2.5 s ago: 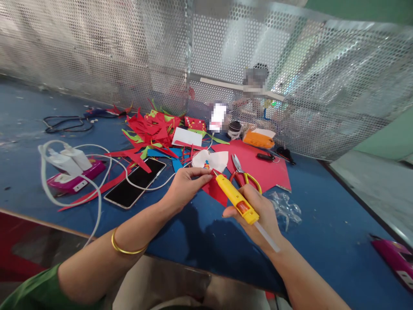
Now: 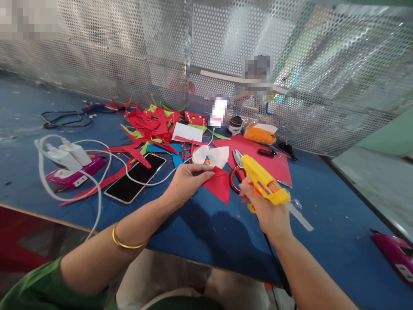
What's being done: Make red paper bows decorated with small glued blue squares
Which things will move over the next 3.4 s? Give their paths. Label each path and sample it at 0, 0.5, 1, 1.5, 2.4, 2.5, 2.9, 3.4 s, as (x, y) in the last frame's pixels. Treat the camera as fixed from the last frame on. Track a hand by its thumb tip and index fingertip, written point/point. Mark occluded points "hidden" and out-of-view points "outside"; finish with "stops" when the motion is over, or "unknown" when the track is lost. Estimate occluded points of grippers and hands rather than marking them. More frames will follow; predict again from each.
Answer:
yellow hot glue gun: (263, 181) (251, 180) (248, 183) (251, 180) (246, 184) stops
folded red paper piece: (218, 184) (224, 198) (223, 204) (225, 199) (224, 211) stops
left hand: (215, 172)/(216, 170) (223, 183)/(228, 186) (228, 192)/(221, 198) (225, 187)/(222, 192) (230, 205)/(225, 208) (229, 205)/(223, 209) (233, 201)/(223, 208) (229, 204)/(222, 208)
right hand: (241, 182)/(245, 187) (234, 186)/(238, 186) (232, 189)/(236, 189) (233, 185)/(236, 187) (228, 191)/(233, 189) (227, 191)/(233, 190) (228, 191)/(233, 190) (225, 192)/(230, 192)

